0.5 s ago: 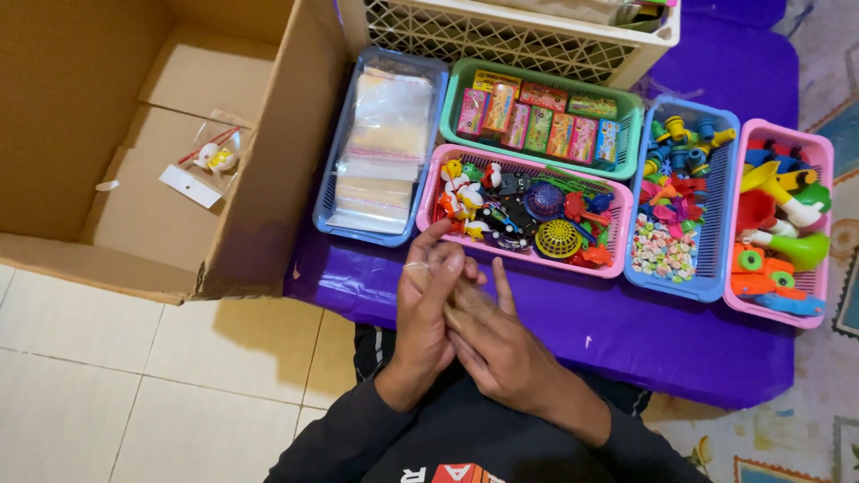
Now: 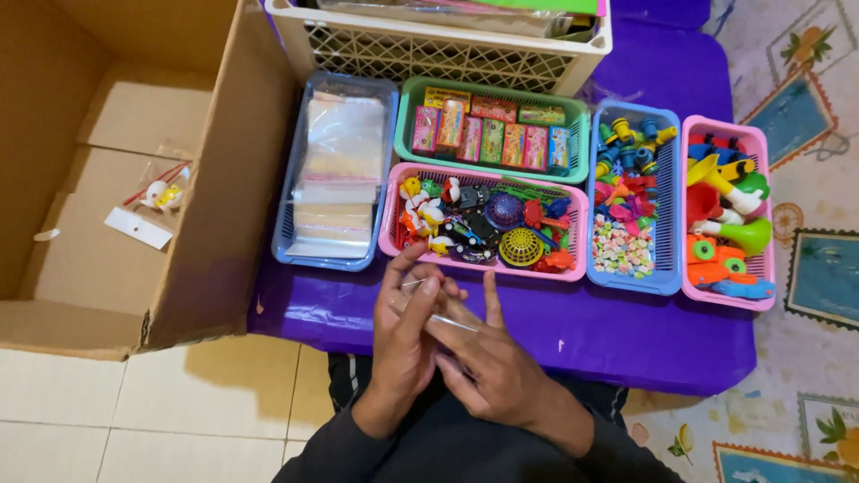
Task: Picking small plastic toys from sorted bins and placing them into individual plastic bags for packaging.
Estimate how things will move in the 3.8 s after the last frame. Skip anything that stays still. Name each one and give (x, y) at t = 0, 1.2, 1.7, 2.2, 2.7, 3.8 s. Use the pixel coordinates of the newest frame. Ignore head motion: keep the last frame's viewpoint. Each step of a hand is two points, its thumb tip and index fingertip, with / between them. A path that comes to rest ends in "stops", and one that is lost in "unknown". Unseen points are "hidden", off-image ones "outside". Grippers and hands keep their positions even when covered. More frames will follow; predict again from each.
small clear plastic bag: (443, 311) (454, 325) (450, 328) (462, 320) (474, 315) (474, 299)
left hand: (433, 280)/(423, 247) (430, 277)/(422, 250) (428, 275)/(420, 251) (436, 277)/(428, 256) (485, 341)/(493, 283) (477, 315)/(468, 270)
right hand: (438, 354)/(421, 316) (447, 352)/(430, 327) (448, 351)/(436, 314) (464, 340)/(445, 325) (503, 332)/(487, 321) (479, 239)/(475, 216)

